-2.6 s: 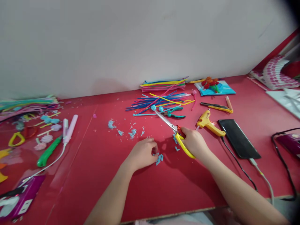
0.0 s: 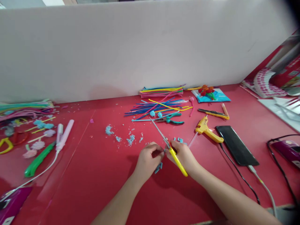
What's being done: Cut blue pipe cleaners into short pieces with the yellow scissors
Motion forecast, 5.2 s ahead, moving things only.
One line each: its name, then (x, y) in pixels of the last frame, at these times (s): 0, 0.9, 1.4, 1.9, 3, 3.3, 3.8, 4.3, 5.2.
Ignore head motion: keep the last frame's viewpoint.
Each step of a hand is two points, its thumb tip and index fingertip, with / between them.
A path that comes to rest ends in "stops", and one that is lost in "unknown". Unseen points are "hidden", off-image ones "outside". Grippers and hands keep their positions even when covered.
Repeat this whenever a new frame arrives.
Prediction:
yellow-handled scissors: (168, 145) (165, 147) (166, 147) (165, 147) (171, 140) (174, 137) (172, 141) (165, 147) (165, 148)
short blue pipe cleaner piece: (165, 150) (145, 138) (145, 138) (145, 138) (159, 144) (167, 152) (160, 145) (146, 137) (145, 137)
left hand: (162, 153)/(164, 154) (147, 140)/(147, 140) (147, 140)/(147, 139) (147, 140)/(146, 140) (159, 146)/(161, 147) (166, 153)/(168, 155) (161, 148)/(160, 148) (148, 141)/(148, 140) (147, 140)/(147, 139)

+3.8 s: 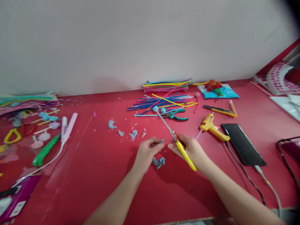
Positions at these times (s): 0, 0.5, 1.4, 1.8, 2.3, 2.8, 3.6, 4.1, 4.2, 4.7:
yellow-handled scissors: (175, 137) (168, 143) (168, 144) (168, 145) (171, 140) (180, 134) (169, 141) (167, 144) stops
short blue pipe cleaner piece: (163, 141) (149, 133) (148, 133) (148, 132) (150, 133) (168, 147) (151, 133) (147, 134) stops
left hand: (164, 144)/(163, 144) (151, 137)/(151, 136) (150, 136)/(150, 135) (150, 136)/(150, 135) (151, 137)/(152, 135) (168, 148)/(170, 150) (152, 137)/(152, 135) (149, 137)/(150, 136) (150, 137)/(151, 137) (147, 136)/(148, 135)
right hand: (172, 148)/(176, 147) (169, 152)/(178, 151) (168, 152)/(178, 153) (169, 152)/(178, 154) (171, 150)/(179, 149) (172, 145)/(172, 150) (170, 151)/(178, 149) (169, 152)/(177, 151) (170, 152)/(177, 151) (168, 153)/(176, 153)

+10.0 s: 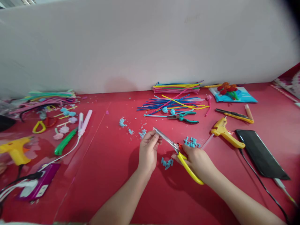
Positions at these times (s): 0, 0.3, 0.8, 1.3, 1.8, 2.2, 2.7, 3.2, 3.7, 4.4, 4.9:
yellow-handled scissors: (176, 148) (179, 145) (190, 135) (185, 138) (176, 144) (176, 145) (176, 146) (175, 145) (179, 141) (187, 136) (188, 135)
short blue pipe cleaner piece: (157, 132) (158, 133) (180, 147) (177, 147) (158, 134) (156, 132) (156, 133) (156, 133) (158, 133) (178, 148) (178, 148)
left hand: (158, 136)/(159, 134) (159, 136)/(160, 135) (179, 149)/(181, 153) (179, 150)/(178, 150) (160, 137)/(160, 136) (158, 137)/(158, 137) (158, 137)/(159, 137) (158, 136)/(158, 137) (159, 136)/(158, 137) (177, 151)/(176, 153) (177, 148)/(177, 150)
right hand: (176, 155)/(185, 157) (177, 153)/(186, 156) (184, 146)/(183, 151) (181, 149)/(185, 152) (177, 153)/(184, 152) (177, 154)/(185, 152) (177, 154)/(186, 153) (178, 155)/(186, 154) (181, 151)/(188, 151) (183, 147)/(184, 148) (182, 146)/(184, 150)

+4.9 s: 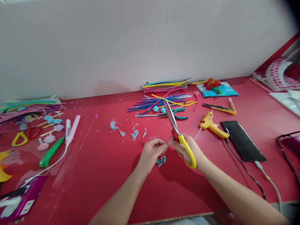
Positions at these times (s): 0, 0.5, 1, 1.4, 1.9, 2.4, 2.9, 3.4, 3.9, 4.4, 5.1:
yellow-handled scissors: (176, 131) (175, 132) (180, 128) (179, 129) (175, 134) (172, 138) (170, 141) stops
short blue pipe cleaner piece: hidden hidden hidden hidden (163, 153) (168, 152) (169, 149) (149, 131) stops
left hand: (167, 145)/(167, 147) (168, 146)/(167, 148) (156, 139)/(156, 136) (161, 156)/(166, 156) (162, 154)/(163, 154) (167, 150)/(169, 152) (170, 151)/(169, 152) (150, 135)/(150, 135) stops
right hand: (171, 142)/(174, 146) (171, 144)/(172, 147) (185, 136)/(188, 137) (183, 136)/(185, 137) (178, 142)/(180, 143) (172, 149)/(173, 151) (171, 149)/(176, 150) (169, 150)/(176, 147) (168, 150)/(176, 147) (168, 150)/(177, 149) (170, 149)/(178, 149)

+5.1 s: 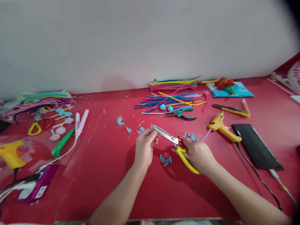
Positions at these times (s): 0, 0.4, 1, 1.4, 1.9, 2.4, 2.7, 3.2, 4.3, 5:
yellow-handled scissors: (175, 141) (178, 138) (184, 136) (176, 139) (174, 141) (174, 142) (174, 142) (176, 140) (184, 133) (174, 141)
short blue pipe cleaner piece: (155, 129) (164, 133) (177, 147) (162, 132) (155, 129) (154, 129) (154, 129) (154, 129) (177, 146) (155, 130)
left hand: (156, 133)/(157, 131) (165, 136)/(165, 136) (178, 149)/(178, 150) (162, 136)/(162, 135) (156, 132)/(156, 132) (155, 133)/(156, 132) (155, 133)/(156, 132) (156, 132)/(155, 132) (178, 148)/(178, 149) (157, 134)/(156, 133)

